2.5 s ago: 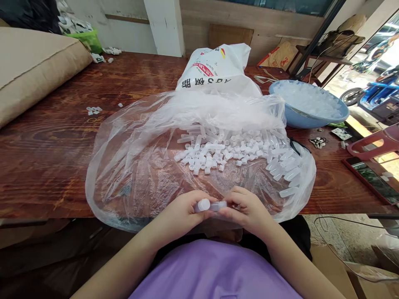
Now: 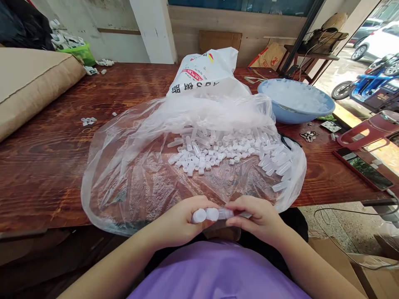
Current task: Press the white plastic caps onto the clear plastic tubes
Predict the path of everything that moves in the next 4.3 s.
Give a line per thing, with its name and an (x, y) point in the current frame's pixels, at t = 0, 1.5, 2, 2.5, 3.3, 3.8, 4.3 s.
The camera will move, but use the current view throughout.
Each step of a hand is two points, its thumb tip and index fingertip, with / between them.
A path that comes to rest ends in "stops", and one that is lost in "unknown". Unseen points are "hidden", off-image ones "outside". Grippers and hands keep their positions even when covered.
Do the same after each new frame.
clear plastic tube with white cap: (199, 216) (244, 241) hidden hidden hidden hidden hidden
left hand: (215, 218)/(221, 220) (247, 248)/(250, 246) unknown
right hand: (228, 219)/(223, 215) (253, 181)/(255, 196) (247, 178)/(249, 184) (248, 178)/(251, 185) unknown

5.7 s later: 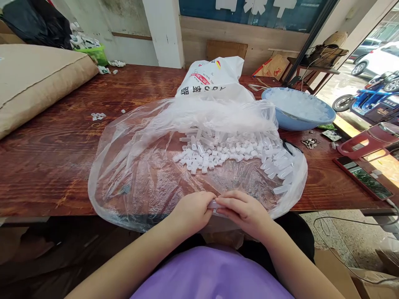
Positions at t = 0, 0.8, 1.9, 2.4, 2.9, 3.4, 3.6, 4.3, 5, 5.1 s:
clear plastic tube with white cap: hidden hidden (194, 136) (207, 135) (201, 192) (196, 208) (193, 207) (196, 173) (198, 168) (199, 168)
clear plastic tube: hidden hidden hidden hidden (220, 200) (211, 205) (210, 202) (209, 181) (207, 163) (207, 161)
left hand: (208, 206)/(214, 206) (204, 204)/(213, 201) (197, 137)/(189, 142) (205, 142)/(202, 137) (218, 201)/(218, 209) (206, 208)/(210, 205) (203, 207)/(210, 202) (189, 178)/(194, 172) (192, 150)/(203, 147) (199, 168)/(210, 162)
right hand: (223, 210)/(214, 204) (215, 207)/(212, 199) (222, 163)/(219, 162) (229, 165)/(226, 157) (230, 204)/(219, 201) (218, 200)/(217, 210) (211, 204)/(210, 204) (211, 174)/(212, 181) (226, 172)/(223, 167) (230, 173)/(230, 163)

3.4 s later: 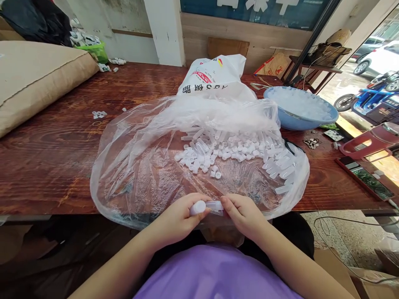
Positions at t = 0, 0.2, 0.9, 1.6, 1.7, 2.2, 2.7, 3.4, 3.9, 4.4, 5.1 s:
clear plastic tube with white cap: (198, 208) (196, 207) (198, 173) (201, 168) (201, 168) (196, 197) (198, 203) (189, 207) (189, 141) (190, 150) (191, 166)
clear plastic tube: (214, 205) (213, 202) (211, 181) (210, 163) (210, 161) (207, 195) (205, 198) (196, 199) hidden hidden hidden
clear plastic tube: hidden hidden hidden hidden (216, 164) (220, 200) (215, 192) (201, 193) hidden hidden hidden
left hand: (209, 208)/(213, 205) (206, 207)/(212, 202) (192, 177)/(196, 172) (194, 150)/(205, 147) (202, 168)/(212, 162) (218, 209)/(212, 212) (195, 203)/(212, 190) (182, 201)/(200, 192) (183, 143)/(186, 142) (189, 146)/(195, 147) (212, 166)/(206, 167)
right hand: (221, 200)/(219, 210) (213, 204)/(212, 205) (213, 174)/(214, 181) (229, 172)/(226, 167) (233, 174)/(233, 164) (227, 203)/(220, 196) (220, 197)/(217, 192) (203, 191)/(203, 198) (213, 174)/(210, 171) (217, 177)/(216, 174) (223, 182)/(222, 172)

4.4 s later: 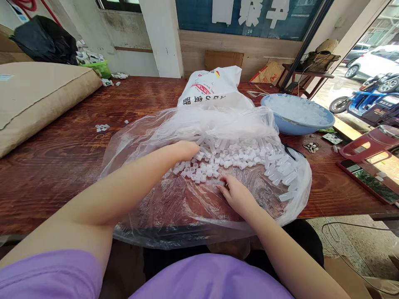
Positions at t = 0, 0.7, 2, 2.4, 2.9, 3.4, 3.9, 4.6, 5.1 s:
clear plastic tube with white cap: (192, 160) (194, 177) hidden hidden hidden hidden hidden hidden hidden
white plastic cap: hidden (227, 184) (257, 205) (257, 199) (242, 197) (243, 195) (237, 212) (231, 207) hidden
clear plastic tube: hidden hidden hidden hidden hidden (227, 190) (222, 210) (220, 209) hidden
left hand: (191, 156)/(197, 156) (215, 176)/(208, 177) (248, 240)/(246, 236) (247, 273)/(252, 265) (200, 156)/(203, 153) (230, 188)/(223, 186) (226, 206)/(219, 207) (223, 210)/(221, 207) (216, 219)/(219, 217)
right hand: (220, 186)/(219, 182) (226, 192)/(225, 181) (260, 206)/(256, 203) (255, 203)/(254, 194) (242, 202)/(237, 195) (243, 202)/(242, 193) (239, 205)/(237, 220) (232, 198)/(231, 216) (212, 204)/(224, 215)

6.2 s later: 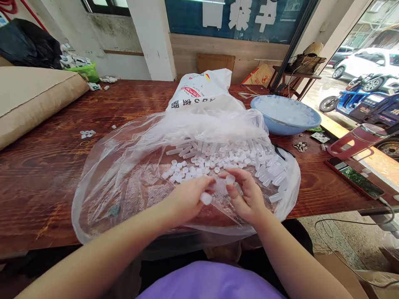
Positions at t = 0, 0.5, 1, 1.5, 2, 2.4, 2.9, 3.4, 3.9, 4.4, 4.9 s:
white plastic cap: (206, 199) (189, 218) (198, 221) (202, 223) (207, 228) (207, 241) hidden hidden hidden hidden hidden
clear plastic tube: (204, 199) (189, 227) (194, 238) (199, 240) (206, 232) (205, 242) (173, 163) (174, 175) (176, 192) (186, 216) (182, 215)
clear plastic tube: (219, 184) (215, 230) (211, 240) (216, 241) (227, 234) (218, 232) (179, 165) (180, 175) (183, 189) (193, 206) (187, 204)
clear plastic tube: hidden hidden hidden hidden hidden hidden hidden hidden (205, 195) (207, 209) (202, 207)
white plastic cap: (230, 179) (225, 227) (226, 236) (233, 233) hidden hidden hidden hidden hidden hidden hidden
left hand: (208, 192)/(215, 184) (209, 231)/(210, 237) (209, 234)/(214, 248) (216, 233)/(226, 250) (226, 237)/(227, 240) (213, 239)/(220, 232) (176, 168)/(171, 168) (178, 156)/(182, 155) (198, 188)/(193, 187) (205, 214)/(207, 205) (200, 210)/(199, 206)
right hand: (226, 186)/(224, 171) (222, 235)/(212, 226) (229, 243)/(215, 242) (234, 238)/(225, 229) (233, 219)/(238, 236) (223, 216)/(225, 235) (206, 180)/(209, 177) (211, 183)/(211, 180) (217, 203)/(210, 197) (217, 214)/(210, 209) (209, 211)/(206, 203)

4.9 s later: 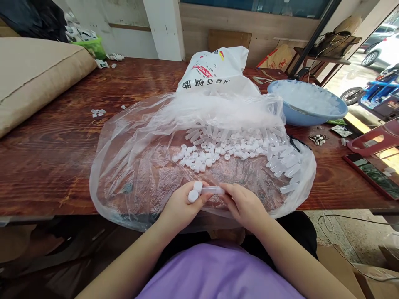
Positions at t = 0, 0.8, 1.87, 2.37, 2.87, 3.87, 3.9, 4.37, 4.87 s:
clear plastic tube: (193, 196) (185, 205) hidden hidden hidden hidden hidden hidden hidden
clear plastic tube: (198, 187) (189, 193) hidden hidden hidden hidden hidden hidden hidden
clear plastic tube: (213, 190) (203, 192) hidden hidden hidden hidden hidden hidden hidden
left hand: (210, 193)/(209, 189) (202, 195)/(201, 194) (258, 268)/(259, 254) (202, 141)/(200, 132) (205, 142)/(202, 138) (208, 141)/(204, 141) (207, 141)/(204, 141) unknown
right hand: (219, 195)/(216, 187) (209, 177)/(215, 197) (235, 172)/(232, 170) (234, 185)/(231, 181) (234, 188)/(231, 185) stops

